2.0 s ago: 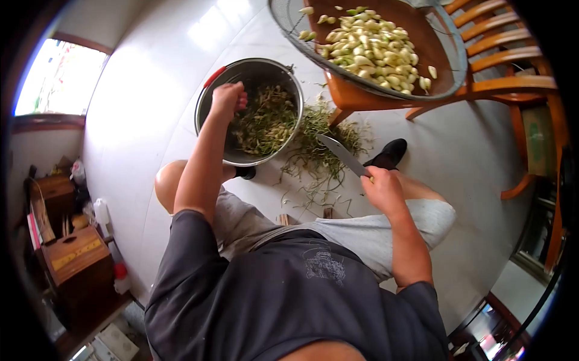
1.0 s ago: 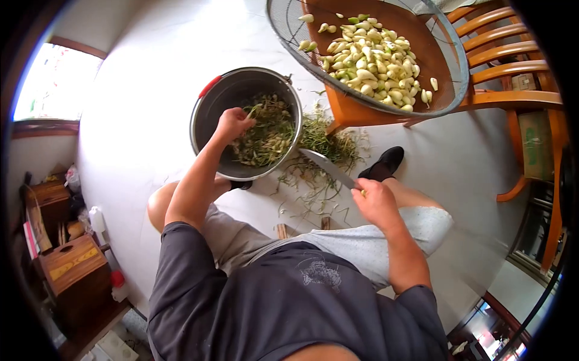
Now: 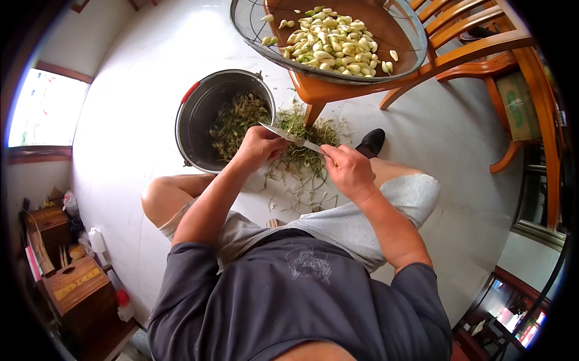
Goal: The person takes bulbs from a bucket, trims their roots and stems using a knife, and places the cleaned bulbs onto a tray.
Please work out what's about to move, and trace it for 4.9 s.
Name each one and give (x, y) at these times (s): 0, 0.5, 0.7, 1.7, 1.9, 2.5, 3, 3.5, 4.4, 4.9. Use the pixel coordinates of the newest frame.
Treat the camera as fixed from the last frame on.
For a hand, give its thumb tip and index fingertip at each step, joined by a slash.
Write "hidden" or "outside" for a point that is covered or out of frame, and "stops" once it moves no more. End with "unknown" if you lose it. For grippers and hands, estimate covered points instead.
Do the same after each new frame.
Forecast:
kitchen knife: (300, 142) (335, 137) (330, 132) (316, 139) (315, 139) (335, 134) (334, 135) (333, 136) (308, 136) (311, 137)
small pale bulb: (284, 139) (298, 133) (290, 128) (294, 134) (294, 135) (291, 125) hidden hidden hidden hidden
left hand: (286, 141)/(285, 145) (300, 132)/(303, 129) (290, 128)/(293, 125) (292, 130)/(291, 131) (292, 131)/(290, 131) (284, 125)/(285, 125) (321, 28)/(323, 35) (287, 180)/(297, 172) (241, 130)/(236, 127) (223, 99)/(222, 104)
right hand: (328, 159)/(326, 149) (349, 156)/(352, 156) (345, 153)/(347, 152) (340, 157)/(337, 147) (339, 158)/(336, 147) (352, 157)/(353, 156) (350, 156)/(352, 154) (348, 155)/(349, 153) (325, 153)/(326, 148) (330, 155)/(330, 149)

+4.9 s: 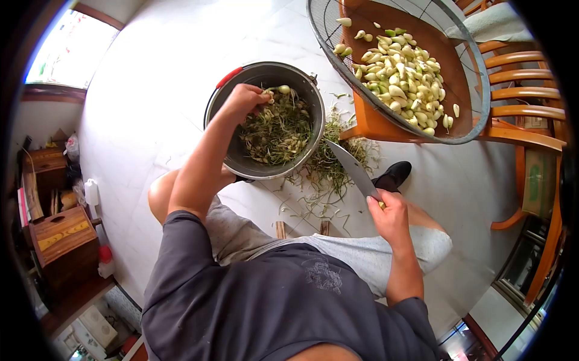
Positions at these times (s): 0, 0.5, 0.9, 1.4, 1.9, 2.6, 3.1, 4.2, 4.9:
kitchen knife: (357, 174) (360, 175) (358, 175) (355, 174) (360, 178) (356, 192) (370, 188) (366, 183) (372, 190)
small pale bulb with long stem: hidden hidden hidden hidden (283, 134) (331, 167) (345, 176) (332, 160) (339, 151)
left hand: (270, 96)/(267, 100) (257, 144)/(258, 137) (274, 127)/(271, 126) (273, 140)/(272, 139) (284, 133)/(283, 129) (338, 176)/(336, 169) (342, 176)/(341, 172) (337, 165)/(334, 155) (341, 155)/(338, 146)
right hand: (371, 200)/(373, 192) (375, 202)/(376, 195) (372, 199)/(373, 191) (370, 201)/(371, 193) (374, 205)/(374, 194) (377, 213)/(379, 202) (382, 208)/(382, 201) (377, 206)/(376, 196) (381, 210)/(381, 211)

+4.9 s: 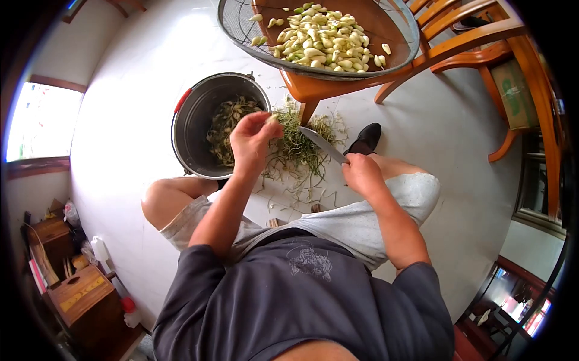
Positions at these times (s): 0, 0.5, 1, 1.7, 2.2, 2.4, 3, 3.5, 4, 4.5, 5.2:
kitchen knife: (329, 149) (324, 146) (310, 146) (305, 145) (294, 144) (299, 150) (301, 149) (328, 137) (318, 129) (310, 140) (320, 147)
small white bulb: hidden hidden hidden (205, 120) (269, 142) (270, 141) (275, 140) (279, 139) (263, 127) (279, 131) hidden
left hand: (275, 121)/(272, 115) (238, 74)/(234, 82) (221, 136)/(222, 126) (218, 123)/(217, 118) (276, 139)/(277, 143) (283, 147)/(285, 151) (285, 146)/(288, 151) (287, 141)/(290, 144) (270, 128)/(266, 123) (286, 131)/(277, 130) (280, 26)/(279, 32)
right hand: (346, 164)/(348, 166) (341, 162)/(347, 162) (330, 161)/(333, 159) (326, 161)/(326, 155) (328, 162)/(323, 148) (329, 163)/(324, 151) (330, 161)/(325, 151) (347, 154)/(345, 149) (336, 152)/(333, 141) (330, 158)/(327, 150) (339, 163)/(343, 163)

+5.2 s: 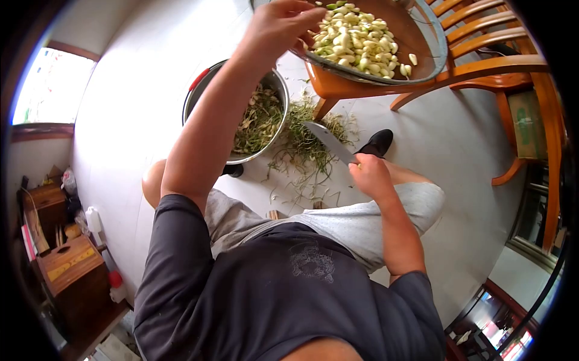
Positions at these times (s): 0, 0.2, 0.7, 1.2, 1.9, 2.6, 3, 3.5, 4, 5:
kitchen knife: (336, 146) (338, 146) (320, 145) (322, 145) (322, 139) (332, 140) (342, 135) (340, 130) (322, 138) (320, 146)
left hand: (320, 19)/(316, 25) (253, 56)/(252, 63) (248, 101)/(247, 103) (243, 102)/(244, 106) (293, 131)/(298, 131) (297, 129)/(304, 131) (298, 127)/(303, 123) (294, 125)/(299, 117) (299, 127)/(300, 123) (299, 135)/(301, 128)
right hand: (352, 165)/(355, 166) (353, 164)/(357, 164) (338, 162)/(341, 160) (341, 162)/(344, 161) (345, 159)/(343, 148) (353, 158)/(351, 152) (356, 156)/(358, 155) (355, 155)/(355, 147) (350, 161)/(347, 148) (347, 165)/(345, 149)

